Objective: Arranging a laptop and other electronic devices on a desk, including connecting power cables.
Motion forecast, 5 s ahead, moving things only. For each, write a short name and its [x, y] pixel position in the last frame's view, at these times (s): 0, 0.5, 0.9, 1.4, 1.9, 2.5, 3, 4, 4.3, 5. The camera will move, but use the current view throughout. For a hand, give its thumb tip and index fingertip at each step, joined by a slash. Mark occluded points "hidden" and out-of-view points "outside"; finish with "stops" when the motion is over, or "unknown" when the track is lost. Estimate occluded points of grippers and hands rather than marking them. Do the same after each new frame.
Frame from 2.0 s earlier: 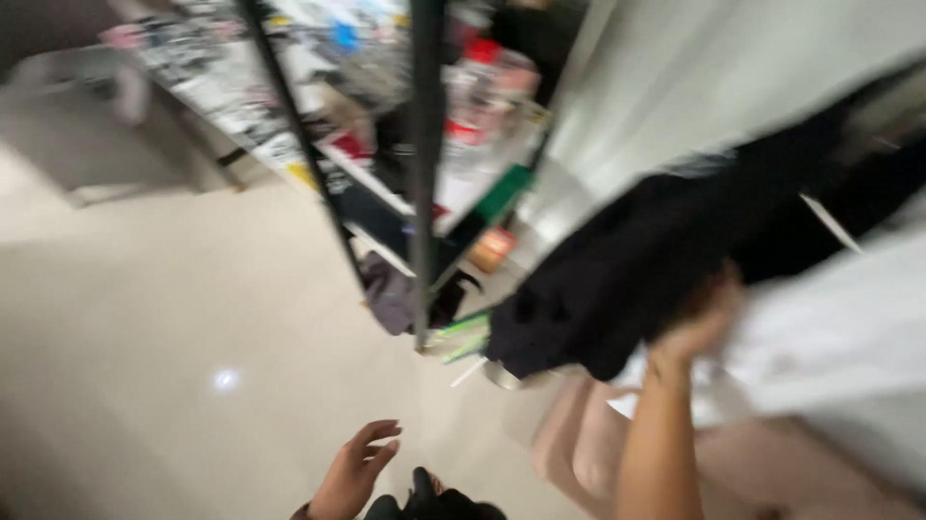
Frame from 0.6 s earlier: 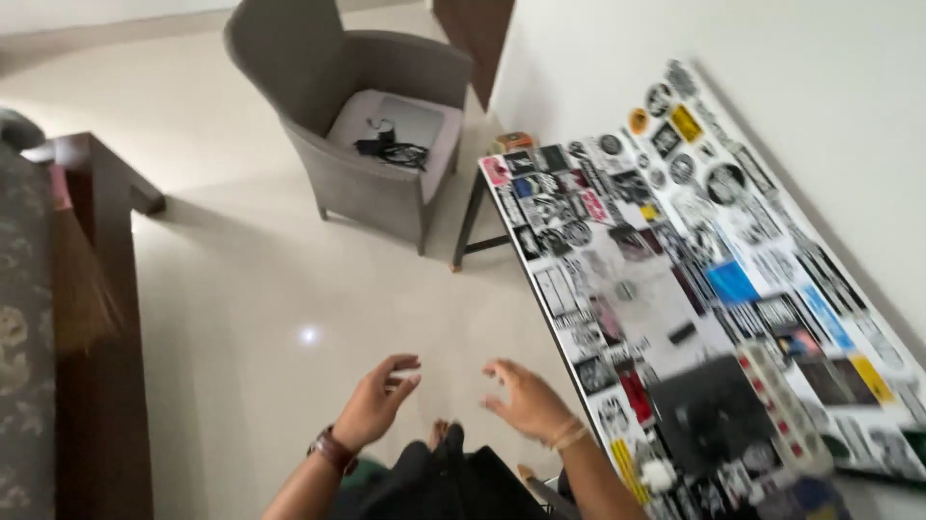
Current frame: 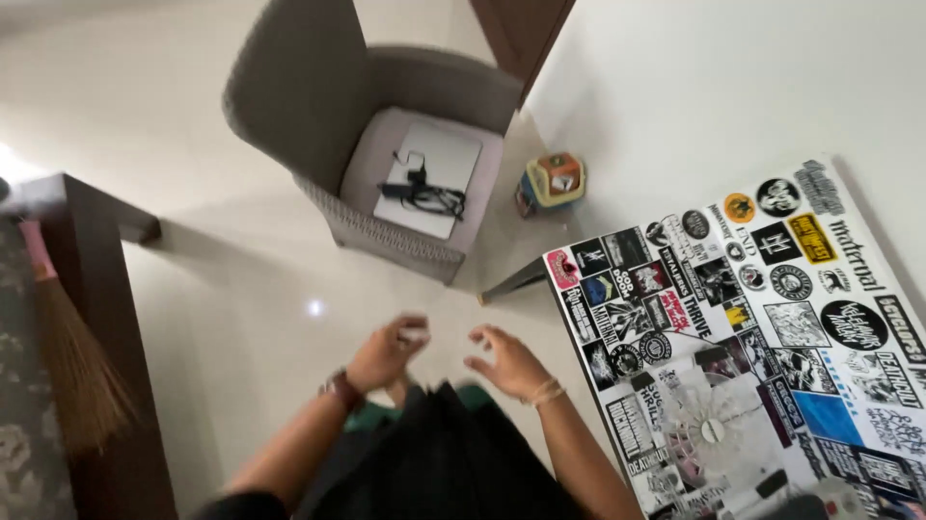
black laptop power adapter with cable: [424, 198] [424, 198] [412, 196] [407, 202] [433, 158] [564, 214] [745, 369] [859, 375] [877, 389] [909, 399]
left hand: [428, 334]/[427, 319] [408, 222]/[406, 217] [382, 203]/[382, 206] [375, 184]/[377, 187] [401, 161]/[405, 173] [572, 266]/[577, 227] [732, 398]/[736, 360] [863, 379]/[882, 363] [867, 388]/[884, 373] [898, 403]/[921, 391]
right hand: [467, 360]/[469, 336] [442, 211]/[450, 193] [428, 219]/[436, 185] [437, 214]/[436, 208] [447, 185]/[452, 181] [530, 263]/[539, 266] [685, 425]/[721, 417] [826, 464]/[826, 460] [881, 502]/[883, 494] [850, 477]/[850, 494]

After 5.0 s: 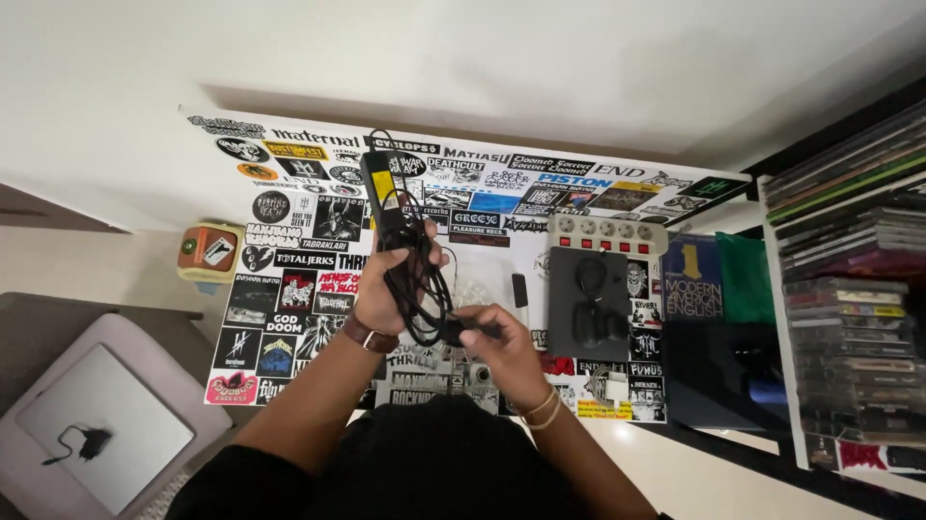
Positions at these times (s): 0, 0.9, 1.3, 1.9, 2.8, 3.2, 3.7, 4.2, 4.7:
black laptop power adapter with cable: [405, 246] [412, 244] [433, 208] [439, 229] [454, 233] [457, 232] [486, 225] [471, 223] [486, 228]
left hand: [408, 252]/[413, 217] [416, 243]/[412, 212] [442, 221]/[429, 186] [426, 218]/[421, 217] [432, 241]/[420, 245] [428, 241]/[411, 239] [475, 208]/[477, 191] [401, 214]/[411, 214] [409, 227]/[413, 232]
right hand: [460, 330]/[478, 332] [477, 300]/[474, 312] [445, 298]/[478, 274] [492, 253]/[503, 238] [505, 251]/[497, 229] [499, 239]/[505, 216] [484, 200]/[484, 195] [534, 248]/[526, 229] [566, 233]/[558, 223]

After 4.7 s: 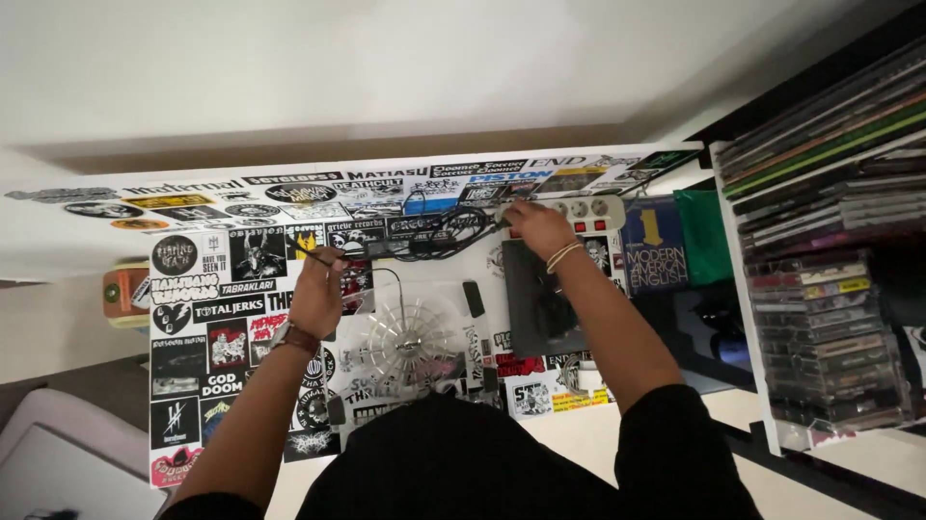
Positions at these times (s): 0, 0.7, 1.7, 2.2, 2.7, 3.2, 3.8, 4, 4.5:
left hand: [336, 258]/[343, 261] [374, 274]/[360, 253] [372, 272]/[355, 250] [332, 242]/[342, 248] [320, 249]/[327, 247] [331, 306]/[318, 294] [333, 319]/[317, 309] [297, 381]/[286, 370] outside
right hand: [517, 223]/[507, 213] [539, 215]/[536, 204] [545, 216]/[547, 223] [487, 255]/[481, 250] [478, 261]/[473, 267] [468, 261]/[468, 261] [455, 283]/[457, 269] [415, 293]/[416, 286] [171, 518]/[161, 516]

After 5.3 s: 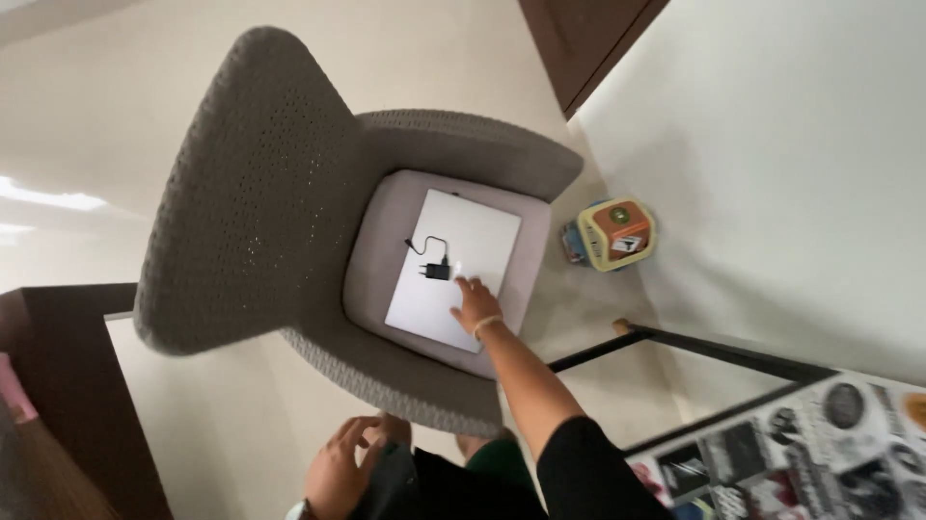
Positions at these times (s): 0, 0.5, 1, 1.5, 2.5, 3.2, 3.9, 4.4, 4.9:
small black charger with short cable: [435, 270] [434, 278] [572, 458] outside outside outside outside outside outside
left hand: [385, 440]/[385, 425] [366, 398]/[371, 383] [514, 470]/[542, 427] outside outside outside outside outside outside
right hand: [454, 310]/[459, 286] [434, 290]/[438, 276] [562, 467]/[554, 455] outside outside outside outside outside outside

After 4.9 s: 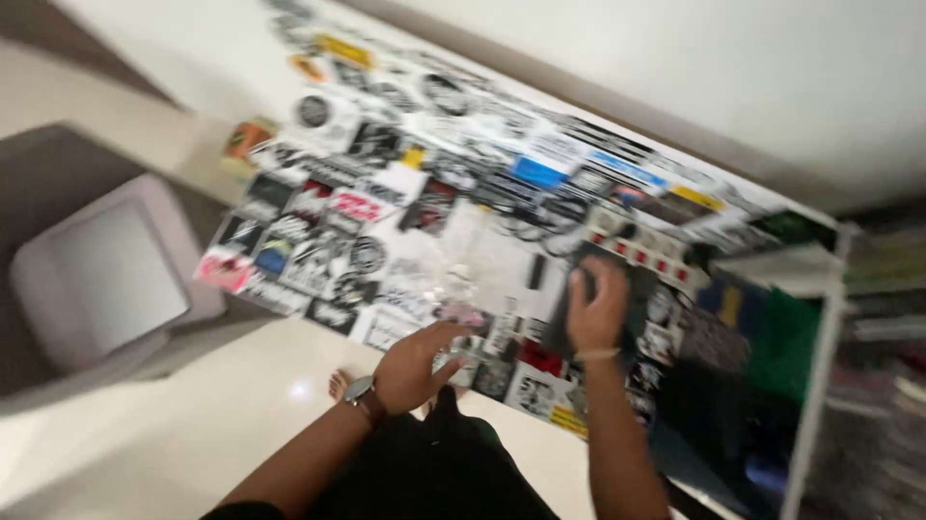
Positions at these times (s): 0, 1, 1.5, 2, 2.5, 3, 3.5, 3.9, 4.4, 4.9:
silver laptop: [116, 274] [116, 274] [116, 274] [116, 269] [60, 270] [27, 201] [309, 294] [412, 305] [449, 277] [455, 277]
left hand: [458, 362]/[467, 333] outside outside [52, 342]/[62, 332] [52, 340]/[39, 331] outside [174, 268]/[206, 274] [345, 230]/[341, 217] [405, 220]/[394, 219] [408, 220]/[393, 218]
right hand: [576, 274]/[592, 263] [96, 368]/[97, 353] [155, 294]/[170, 292] [149, 283]/[185, 277] [102, 278]/[132, 271] [78, 282]/[115, 259] [330, 382]/[353, 370] [491, 382]/[523, 380] [510, 345]/[530, 349] [514, 342]/[534, 348]

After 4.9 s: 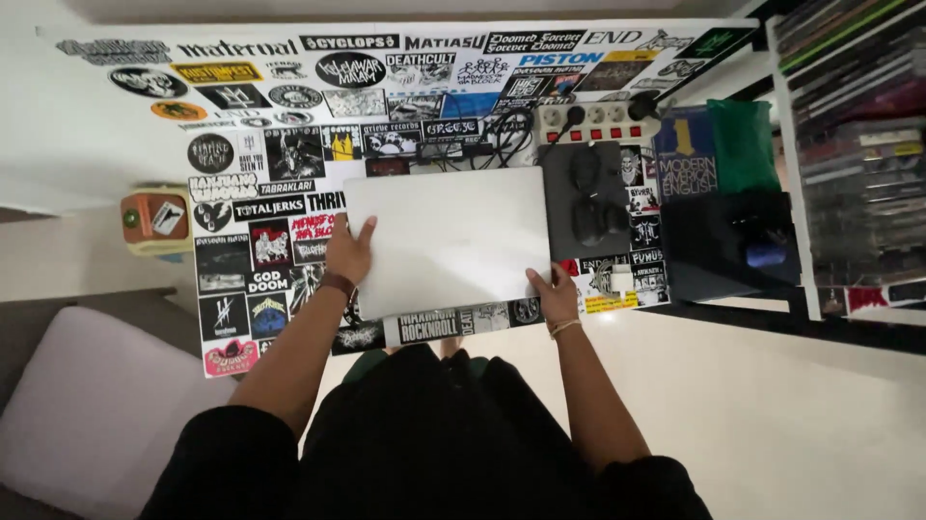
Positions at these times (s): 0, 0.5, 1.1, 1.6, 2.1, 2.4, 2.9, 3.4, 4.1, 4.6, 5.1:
silver laptop: [449, 241] [449, 238] [436, 242] [437, 238] [421, 239] [415, 242] [426, 236] [417, 237] [421, 235] stops
left hand: [375, 213]/[356, 218] [350, 217]/[337, 220] [360, 233]/[346, 222] [332, 251]/[316, 233] [330, 290]/[325, 273] [336, 283]/[322, 269] [349, 249]/[348, 240] [355, 239]/[359, 237] [348, 220]/[348, 220] [315, 148]/[314, 138] [310, 178]/[308, 170]
right hand: [528, 267]/[543, 261] [526, 272]/[546, 262] [520, 269]/[557, 249] [523, 277]/[558, 254] [511, 266]/[547, 237] [501, 268]/[541, 243] [514, 265]/[555, 244] [509, 260]/[546, 241] [507, 262]/[554, 242] stops

